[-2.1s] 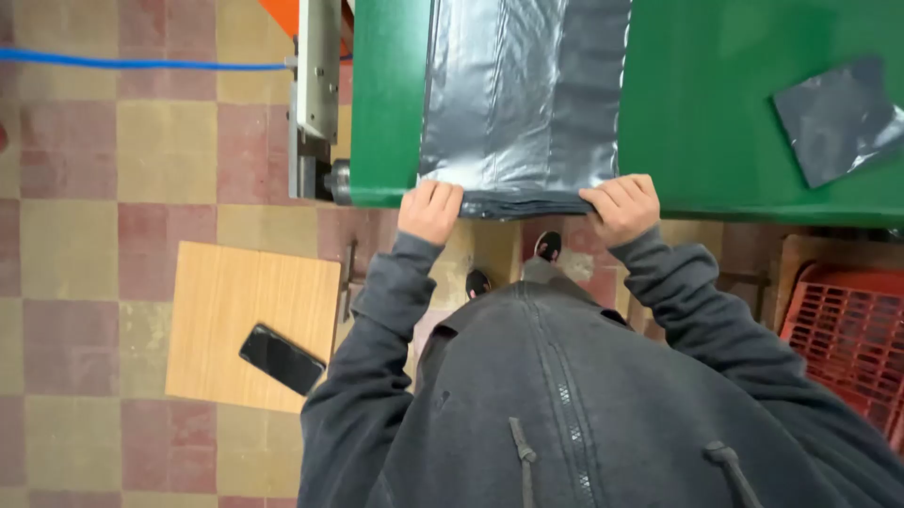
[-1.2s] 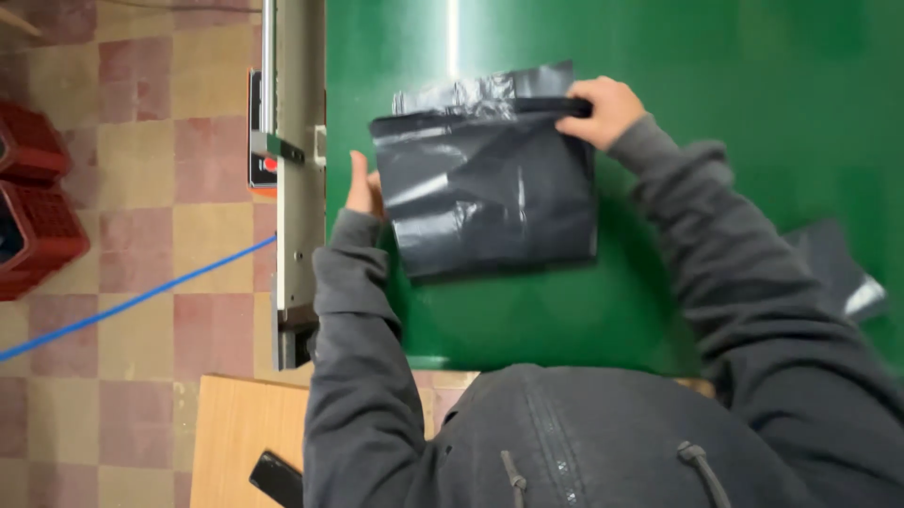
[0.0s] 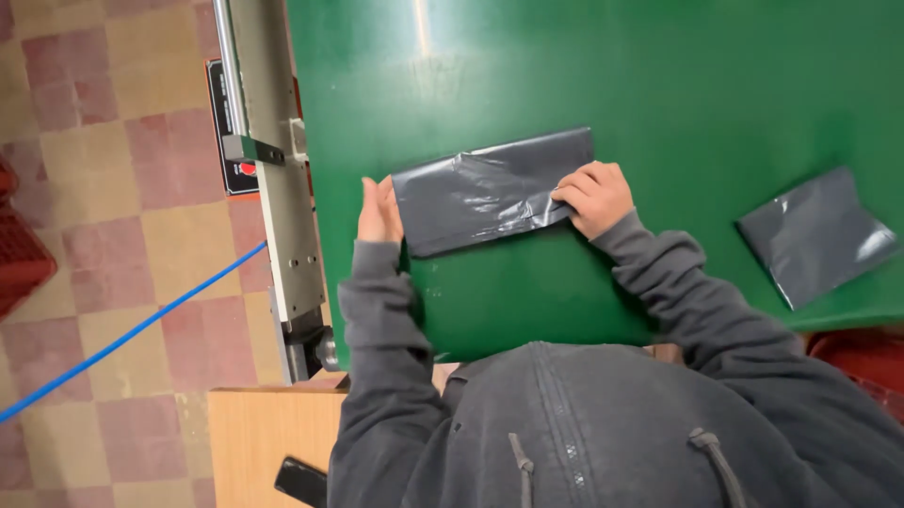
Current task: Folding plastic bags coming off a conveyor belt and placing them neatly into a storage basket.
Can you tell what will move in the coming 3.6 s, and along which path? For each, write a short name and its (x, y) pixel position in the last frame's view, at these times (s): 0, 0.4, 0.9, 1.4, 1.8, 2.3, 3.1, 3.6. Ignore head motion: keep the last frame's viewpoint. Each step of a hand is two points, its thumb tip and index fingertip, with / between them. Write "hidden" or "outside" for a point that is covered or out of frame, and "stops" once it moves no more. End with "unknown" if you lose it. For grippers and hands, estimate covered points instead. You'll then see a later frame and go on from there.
black plastic bag: (492, 192) (498, 200) (529, 218) (577, 224) (805, 267) (797, 268) outside (772, 421)
folded black plastic bag: (815, 236) (815, 236) (815, 236) (815, 236) (815, 236) (788, 264) outside (764, 416)
left hand: (365, 181)/(400, 169) (448, 249)/(447, 247) (468, 194)/(480, 226) (548, 213)/(536, 196) (781, 232)/(758, 221) (783, 241)/(767, 219) outside (734, 432)/(751, 419)
right hand: (573, 195)/(556, 196) (505, 237)/(494, 220) (552, 253)/(548, 249) (584, 238)/(585, 232) (831, 284)/(854, 274) (820, 280)/(868, 289) outside (781, 452)/(785, 445)

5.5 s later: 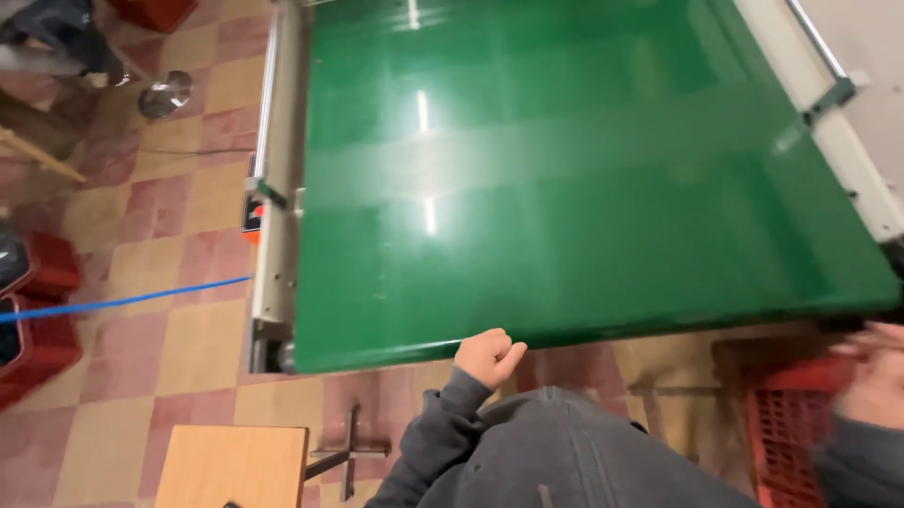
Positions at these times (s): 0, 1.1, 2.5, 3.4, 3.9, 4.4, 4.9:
black plastic bag: hidden (616, 49) (660, 187) (695, 160) (656, 181) (661, 184) (655, 223)
left hand: (517, 348)/(496, 365) (505, 352)/(498, 341) (645, 327)/(647, 286) (623, 186)/(620, 186) (590, 139)/(578, 143) (639, 144)/(657, 151) (585, 207)/(568, 189)
right hand: (854, 341)/(844, 323) (700, 314)/(694, 317) (736, 274)/(782, 277) (817, 202)/(800, 169) (719, 123)/(728, 100) (723, 128)/(724, 113) (730, 251)/(720, 240)

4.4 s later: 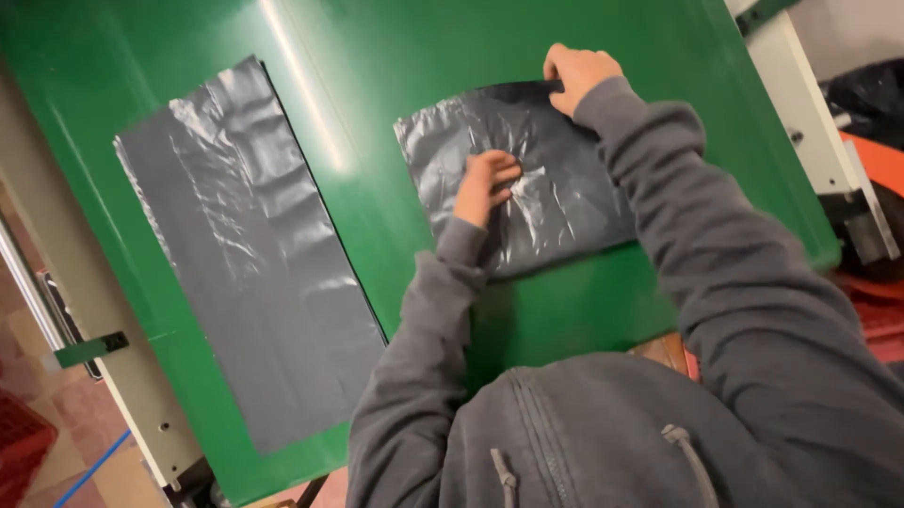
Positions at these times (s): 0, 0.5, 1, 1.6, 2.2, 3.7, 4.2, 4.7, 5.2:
black plastic bag: (520, 181) (528, 231) (543, 247) (582, 236) (588, 226) stops
black plastic bag: (251, 254) (251, 254) (251, 254) (251, 254) (308, 364) (300, 299) (287, 297) (272, 345) (283, 376)
left hand: (472, 163)/(498, 154) (445, 247)/(422, 226) (528, 315)/(510, 305) (532, 236)/(516, 243) (395, 431)/(343, 392) (207, 304)/(204, 307) (195, 302)/(175, 309) (180, 364)/(204, 342) (302, 434)/(295, 428)
right hand: (561, 99)/(555, 81) (609, 246)/(596, 240) (520, 321)/(519, 303) (604, 263)/(613, 258) (440, 428)/(418, 383) (304, 235)/(299, 225) (303, 221)/(301, 201) (323, 335)/(311, 335) (298, 431)/(275, 415)

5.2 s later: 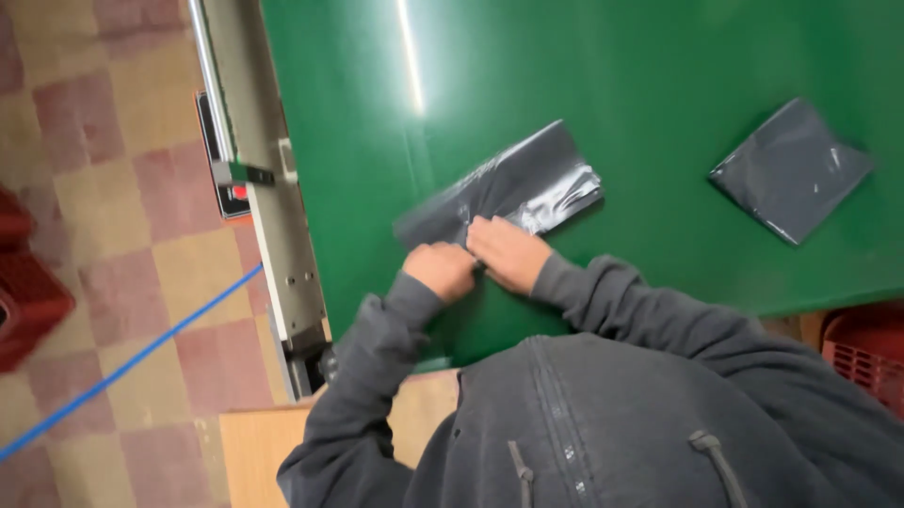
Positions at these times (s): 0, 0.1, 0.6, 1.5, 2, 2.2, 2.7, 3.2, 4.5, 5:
black plastic bag: (791, 169) (791, 169) (791, 169) (736, 209) (730, 224) (773, 281) outside (744, 356) hidden hidden
black plastic bag: (506, 193) (517, 210) (550, 208) (779, 213) (780, 232) (847, 303) outside (790, 376) hidden hidden
black smartphone: (334, 495) (334, 495) (334, 495) (334, 495) (334, 495) (334, 495) (334, 495) (334, 495) (334, 495) (328, 477)
left hand: (469, 273)/(461, 266) (501, 280)/(492, 277) (519, 197)/(499, 202) (750, 189)/(727, 188) (765, 209)/(745, 190) (846, 316)/(894, 300) outside (800, 387)/(807, 369) (436, 406)/(434, 406) (347, 460)/(312, 496)
right hand: (489, 260)/(473, 236) (504, 284)/(499, 274) (574, 220)/(572, 220) (839, 235)/(897, 210) (832, 255)/outside (898, 321)/outside outside (806, 415)/(807, 413) unknown

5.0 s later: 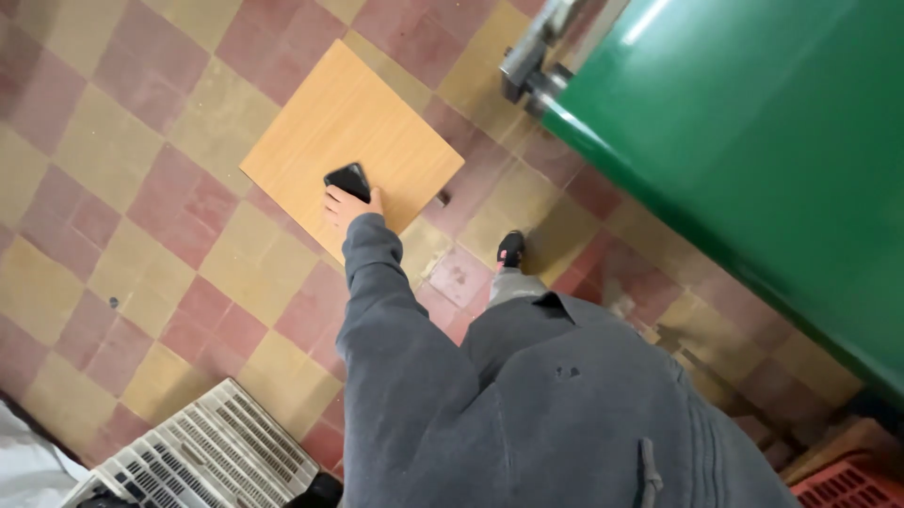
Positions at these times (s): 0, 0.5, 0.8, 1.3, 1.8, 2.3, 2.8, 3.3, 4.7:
black plastic bag: hidden hidden hidden hidden outside (859, 299) outside outside (833, 275)
black plastic bag: hidden hidden hidden hidden (736, 60) (660, 95) (724, 42) stops
black smartphone: (349, 188) (346, 155) stops
left hand: (378, 191)/(329, 187) (370, 141)/(319, 159) (421, 178)/(395, 172) (550, 173)/(555, 172) (558, 177)/(563, 179) (559, 153)/(531, 170) (856, 328)/(885, 330) outside (859, 127)/(864, 178)

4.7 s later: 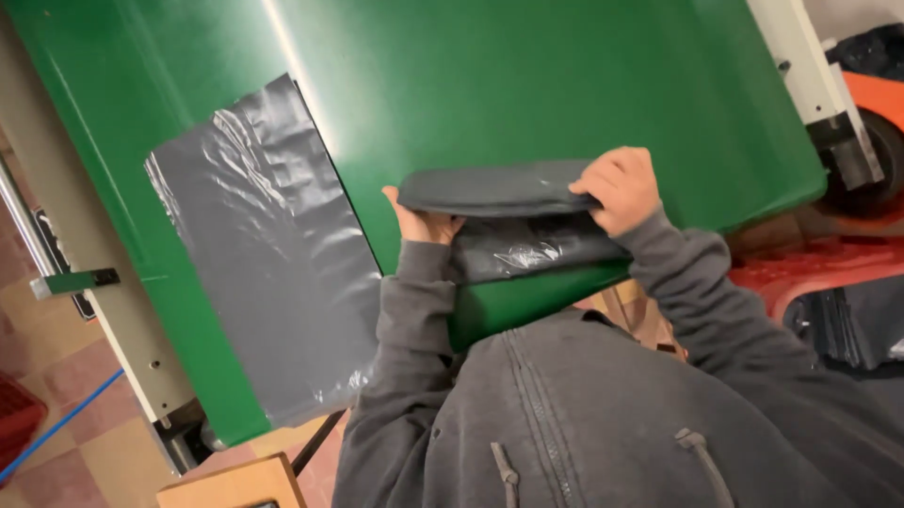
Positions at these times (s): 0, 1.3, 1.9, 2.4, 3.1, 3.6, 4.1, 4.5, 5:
black plastic bag: (516, 214) (559, 206) (544, 230) (574, 181) stops
black plastic bag: (266, 251) (266, 251) (285, 311) (384, 259) (392, 272) (355, 288) (306, 221) (303, 227) (310, 250)
left hand: (379, 183)/(436, 170) (485, 192)/(507, 220) (395, 317)/(370, 302) (318, 394)/(328, 393) (356, 385)/(345, 368) (314, 430)/(306, 423) (205, 258)/(200, 250) (217, 255)/(183, 246) (185, 281)/(220, 264)
right hand: (588, 191)/(572, 189) (579, 245)/(583, 261) (552, 266)/(563, 244) (478, 309)/(474, 313) (481, 327)/(478, 307) (488, 342)/(483, 301) (314, 137)/(325, 144) (296, 155)/(288, 127) (334, 241)/(320, 248)

